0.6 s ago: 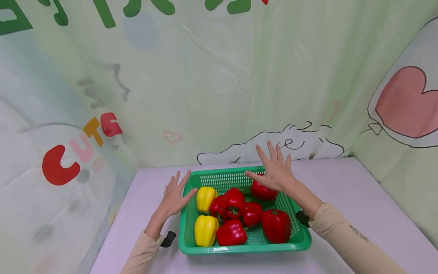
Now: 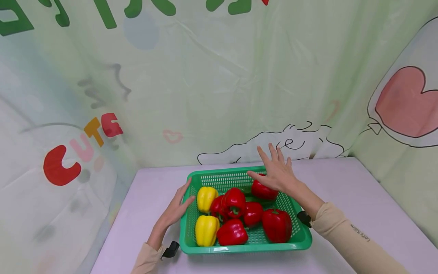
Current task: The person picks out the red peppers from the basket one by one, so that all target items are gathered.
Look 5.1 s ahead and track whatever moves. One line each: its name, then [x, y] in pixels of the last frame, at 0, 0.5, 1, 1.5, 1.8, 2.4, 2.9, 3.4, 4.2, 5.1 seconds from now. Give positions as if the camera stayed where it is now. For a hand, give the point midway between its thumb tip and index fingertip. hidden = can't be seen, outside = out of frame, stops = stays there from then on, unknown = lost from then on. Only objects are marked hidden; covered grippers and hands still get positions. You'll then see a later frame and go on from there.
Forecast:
red bell pepper: [233, 203] [233, 203] [233, 203] [233, 203] [231, 207] [234, 203] [235, 201] [237, 197] [247, 185] [275, 167]
right hand: [264, 159] [265, 161] [255, 171] [240, 201] [240, 207] [243, 202] [245, 201] [246, 199] [256, 186] [285, 168]

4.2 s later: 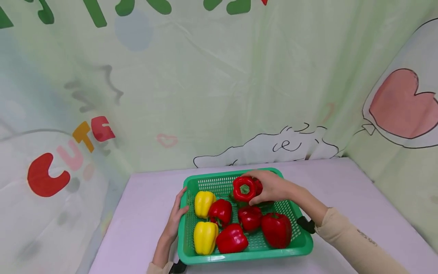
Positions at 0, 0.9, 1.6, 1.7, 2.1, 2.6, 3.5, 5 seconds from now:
red bell pepper: [246, 189] [274, 169] [292, 162] [295, 162] [302, 171] [308, 178] [310, 182] [311, 182]
right hand: [255, 190] [284, 171] [302, 163] [306, 163] [315, 172] [319, 180] [322, 182] [284, 173]

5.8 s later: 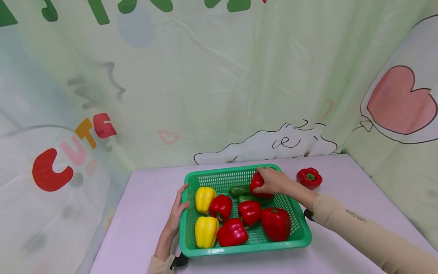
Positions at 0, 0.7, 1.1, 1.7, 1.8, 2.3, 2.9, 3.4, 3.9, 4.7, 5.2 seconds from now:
red bell pepper: [261, 186] [261, 178] [263, 169] [289, 165] [293, 167] [311, 181] [316, 194] [317, 197] stops
right hand: [266, 181] [268, 173] [273, 167] [303, 163] [308, 165] [325, 181] [329, 194] [329, 197] [329, 197] [316, 181] [279, 208]

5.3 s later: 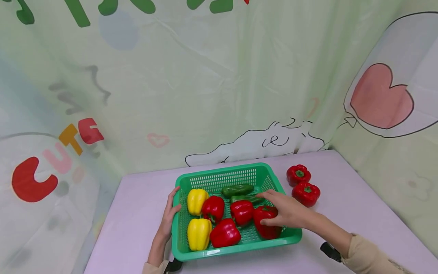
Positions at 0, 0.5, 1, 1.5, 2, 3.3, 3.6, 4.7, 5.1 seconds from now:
large red bell pepper: [268, 222] [267, 222] [267, 223] [267, 223] [267, 221] [263, 208] [263, 205] [275, 187] [288, 187]
right hand: [268, 211] [265, 217] [265, 207] [266, 217] [267, 218] [270, 206] [272, 202] [286, 185] [300, 186]

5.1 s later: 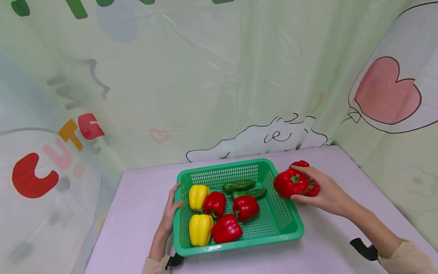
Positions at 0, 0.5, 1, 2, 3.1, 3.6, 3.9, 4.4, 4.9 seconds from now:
large red bell pepper: [291, 184] [310, 193] [313, 205] [320, 213] stops
right hand: [302, 182] [322, 192] [325, 203] [329, 212] [329, 208] [325, 198] [312, 195] [282, 193] [261, 202]

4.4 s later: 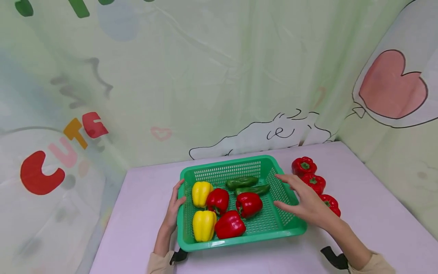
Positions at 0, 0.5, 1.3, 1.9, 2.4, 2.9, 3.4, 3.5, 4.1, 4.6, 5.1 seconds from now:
red bell pepper: [249, 204] [249, 204] [248, 204] [250, 205] [251, 208] [250, 207] [249, 204] [249, 203] [246, 202] [246, 201] [256, 191]
right hand: [285, 190] [264, 198] [256, 206] [261, 205] [260, 209] [258, 206] [258, 204] [259, 203] [255, 202] [256, 201] [266, 191]

